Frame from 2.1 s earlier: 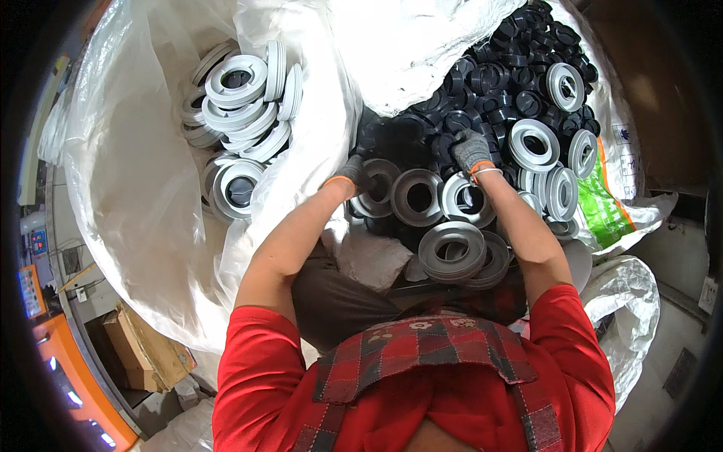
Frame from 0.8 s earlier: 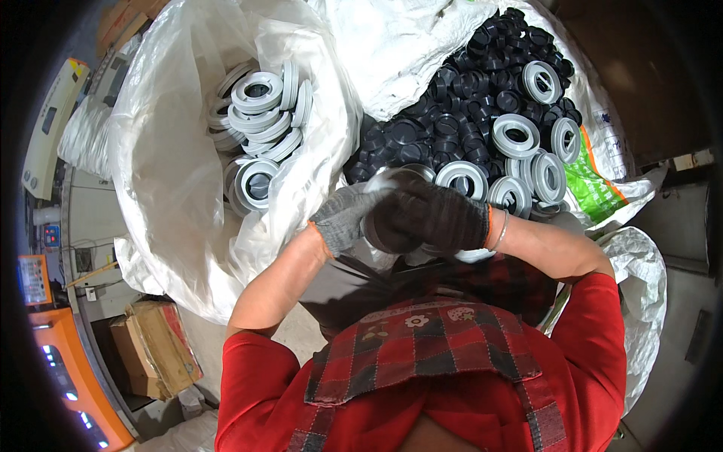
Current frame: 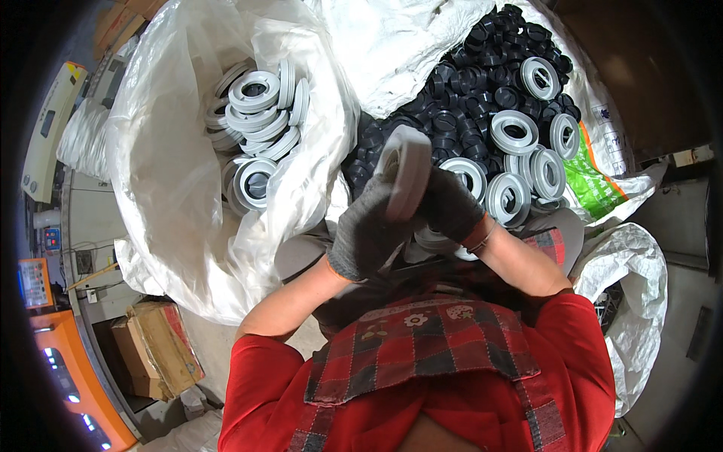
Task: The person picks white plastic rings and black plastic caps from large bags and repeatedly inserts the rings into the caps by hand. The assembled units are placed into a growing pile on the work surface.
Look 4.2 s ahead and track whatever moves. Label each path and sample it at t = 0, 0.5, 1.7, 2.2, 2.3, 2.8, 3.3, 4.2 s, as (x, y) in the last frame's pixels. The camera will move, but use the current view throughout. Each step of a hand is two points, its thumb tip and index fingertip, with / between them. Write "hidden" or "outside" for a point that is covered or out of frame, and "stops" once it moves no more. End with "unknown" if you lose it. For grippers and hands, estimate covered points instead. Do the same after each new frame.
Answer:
white plastic ring: (403, 173) (399, 176) (268, 70) stops
white plastic ring: hidden hidden (414, 192) (398, 158) (399, 169) (403, 175) (374, 163) (297, 141)
white plastic ring: (462, 180) (462, 180) (462, 180) (462, 180) (462, 180) (462, 180) (462, 180) (372, 172)
black plastic cap: hidden hidden (477, 122) (417, 156) (412, 169) (429, 173) (367, 159) hidden
left hand: (413, 216)/(408, 174) (383, 223)/(394, 183) (411, 188)/(403, 182) (398, 156)/(406, 159) (400, 168)/(400, 163) (410, 186)/(411, 166) (363, 212)/(368, 177) (372, 166)/(366, 160)
right hand: (402, 203)/(392, 169) (411, 192)/(405, 151) (476, 127)/(478, 121) (403, 178)/(411, 156) (397, 208)/(402, 172) (409, 184)/(411, 165) (411, 178)/(407, 159) (447, 134)/(451, 125)

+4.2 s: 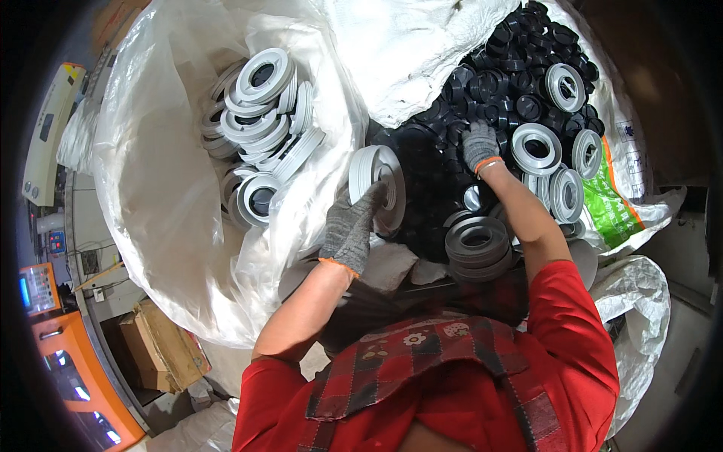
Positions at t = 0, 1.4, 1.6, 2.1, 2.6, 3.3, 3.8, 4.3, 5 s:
white plastic ring: (377, 190) (394, 202) (243, 140) (248, 188) stops
white plastic ring: (476, 241) hidden (480, 250) (416, 237) (431, 304) (415, 245) (358, 188) (217, 159) (217, 159)
white plastic ring: (480, 266) (480, 266) (480, 266) (480, 266) (480, 266) hidden hidden (418, 225) (393, 207)
white plastic ring: (535, 148) (535, 148) (535, 148) (535, 148) (535, 148) (535, 148) (535, 148) (535, 148) (519, 155)
black plastic cap: hidden (389, 190) (241, 132) (243, 180) stops
black plastic cap: hidden hidden hidden hidden (471, 177) (426, 259) (381, 197) (208, 171) hidden
left hand: (377, 190)/(371, 181) (378, 274)/(383, 246) (344, 225)/(292, 175) (415, 258)/(419, 234) (426, 327)/(437, 300) (409, 252)/(419, 240) (379, 251)/(352, 208) (394, 219)/(410, 211) (398, 209)/(394, 195)
right hand: (459, 141)/(464, 131) (416, 249)/(407, 213) (462, 255)/(459, 232) (453, 202)/(464, 177) (459, 193)/(478, 166) (422, 286)/(415, 252) (433, 244)/(429, 212) (425, 259)/(409, 240) (478, 160)/(479, 145)

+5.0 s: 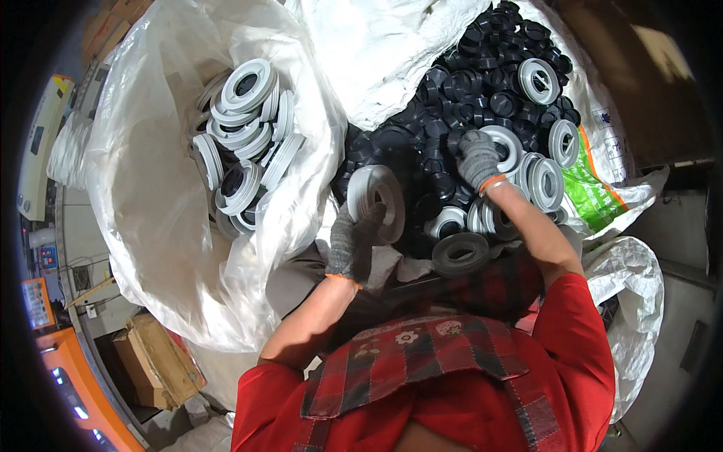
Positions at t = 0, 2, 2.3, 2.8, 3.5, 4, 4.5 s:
white plastic ring: (376, 205) (219, 141) (218, 165) stops
white plastic ring: (498, 149) (476, 163) (416, 194) (377, 207) (388, 225) (398, 216) (291, 164)
white plastic ring: (504, 215) (504, 215) (504, 215) (504, 215) (504, 215) (504, 215) (462, 211)
black plastic cap: (456, 144) (213, 142) (215, 165) stops
black plastic cap: hidden hidden hidden hidden (401, 226) (340, 192) (282, 160)
left hand: (380, 205)/(376, 192) (286, 193)/(241, 168) (390, 213)/(386, 194) (373, 208)/(373, 201) (378, 228)/(386, 212) (396, 279)/(396, 231) (296, 229)/(295, 206)
right hand: (458, 158)/(460, 144) (495, 149)/(499, 145) (442, 172)/(444, 168) (461, 147)/(463, 136) (395, 254)/(385, 220) (407, 234)/(402, 202) (452, 197)/(443, 169)

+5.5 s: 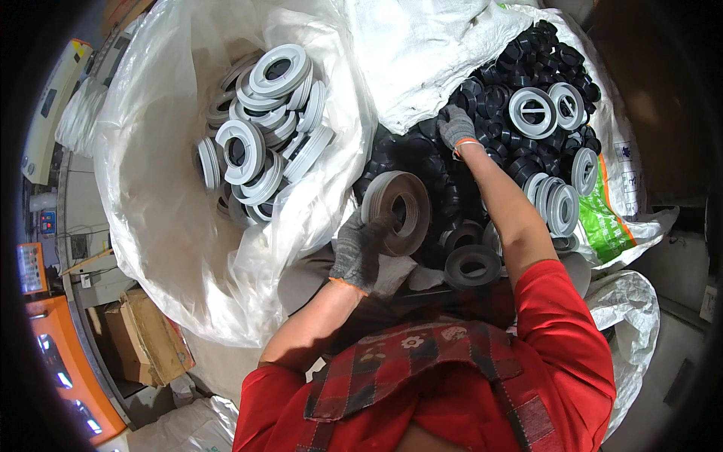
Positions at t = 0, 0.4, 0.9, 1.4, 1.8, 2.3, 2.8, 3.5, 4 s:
white plastic ring: (395, 212) (404, 208) (416, 240) (426, 225) (330, 178) (211, 147) stops
white plastic ring: hidden (515, 233) (515, 233) (515, 233) (515, 233) (451, 237) (393, 219) (422, 261) (440, 246)
black plastic cap: (445, 114) (418, 198) (426, 242) (370, 204) (323, 173) (204, 148) stops
left hand: (387, 216)/(388, 203) (396, 212)/(402, 203) (405, 249)/(414, 230) (415, 275)/(423, 242) (356, 255)/(343, 220) (403, 235)/(412, 222) (396, 218)/(393, 208) (407, 245)/(418, 231) (418, 285)/(430, 246)
right hand: (436, 122)/(442, 110) (429, 188)/(429, 177) (419, 284)/(412, 244) (436, 254)/(429, 218) (443, 242)/(438, 210) (451, 226)/(456, 204) (446, 160)/(452, 128) (424, 272)/(416, 237) (441, 250)/(434, 212)

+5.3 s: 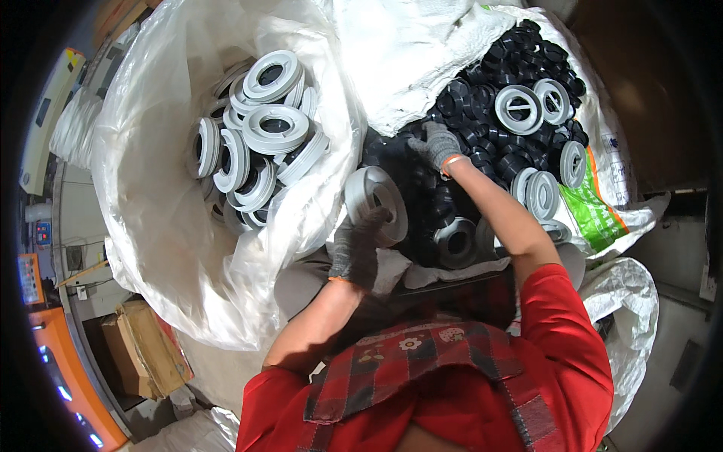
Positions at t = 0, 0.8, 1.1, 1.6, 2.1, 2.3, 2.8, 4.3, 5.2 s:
white plastic ring: (376, 206) (404, 212) (411, 233) (413, 224) (429, 214) (371, 191) (251, 193) stops
white plastic ring: (542, 194) (542, 194) (542, 194) (542, 194) (542, 194) (542, 194) (430, 199) (428, 227) (219, 148)
black plastic cap: (419, 133) (419, 211) (424, 237) (429, 229) (381, 197) (362, 184) (252, 192) stops
black plastic cap: hidden hidden hidden hidden hidden hidden hidden (443, 222) (214, 149)
left hand: (382, 212)/(380, 199) (396, 224)/(401, 214) (406, 248)/(413, 231) (417, 252)/(422, 236) (418, 278)/(428, 242) (368, 251)/(370, 222) (409, 219)/(413, 205) (430, 263)/(430, 227) (394, 223)/(384, 194)
right hand: (414, 145)/(423, 127) (409, 242)/(409, 200) (421, 269)/(420, 227) (420, 265)/(423, 215) (433, 240)/(426, 209) (469, 186)/(471, 170) (450, 187)/(444, 178) (422, 256)/(418, 229) (500, 177)/(503, 168)

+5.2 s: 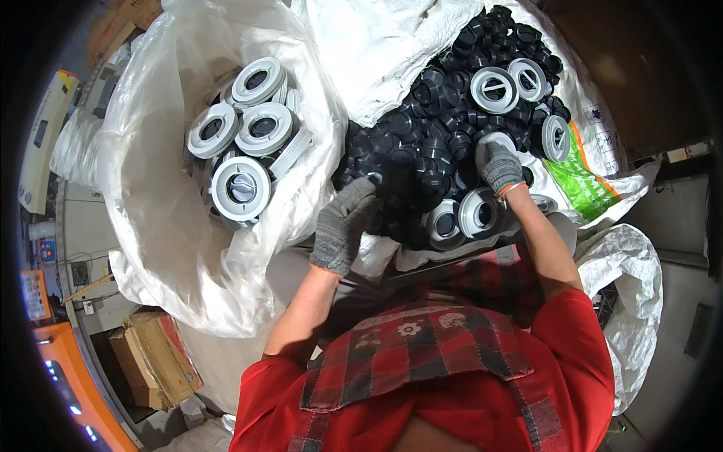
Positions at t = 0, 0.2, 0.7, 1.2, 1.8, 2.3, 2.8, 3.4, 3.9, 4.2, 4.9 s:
white plastic ring: (496, 153) (482, 150) (416, 162) (349, 184) (385, 195) (394, 202) (413, 197) (197, 152) stops
white plastic ring: (480, 214) (480, 214) (480, 214) (480, 214) (480, 214) (480, 214) (480, 214) (461, 216) (423, 271) (426, 286) (389, 219)
black plastic cap: hidden hidden hidden hidden (402, 194) (415, 201) (405, 192) hidden hidden hidden hidden
black plastic cap: hidden hidden hidden hidden hidden hidden hidden hidden hidden (466, 183) (406, 218)
left hand: (374, 201)/(364, 176) (379, 200)/(368, 179) (366, 186)/(361, 169) (346, 186)/(347, 177) (385, 205)/(385, 193) (403, 231)/(403, 208) (391, 246)/(407, 218) (412, 252)/(419, 209) (409, 259)/(411, 239) (418, 297)/(429, 280) (385, 226)/(388, 210)
right hand: (483, 157)/(486, 149) (467, 157)/(487, 141) (440, 152)/(429, 142) (423, 166)/(429, 159) (393, 228)/(395, 169) (400, 230)/(396, 191) (412, 215)/(403, 182) (467, 207)/(473, 191) (457, 181)/(462, 160) (467, 173)/(464, 164) (394, 244)/(395, 200)

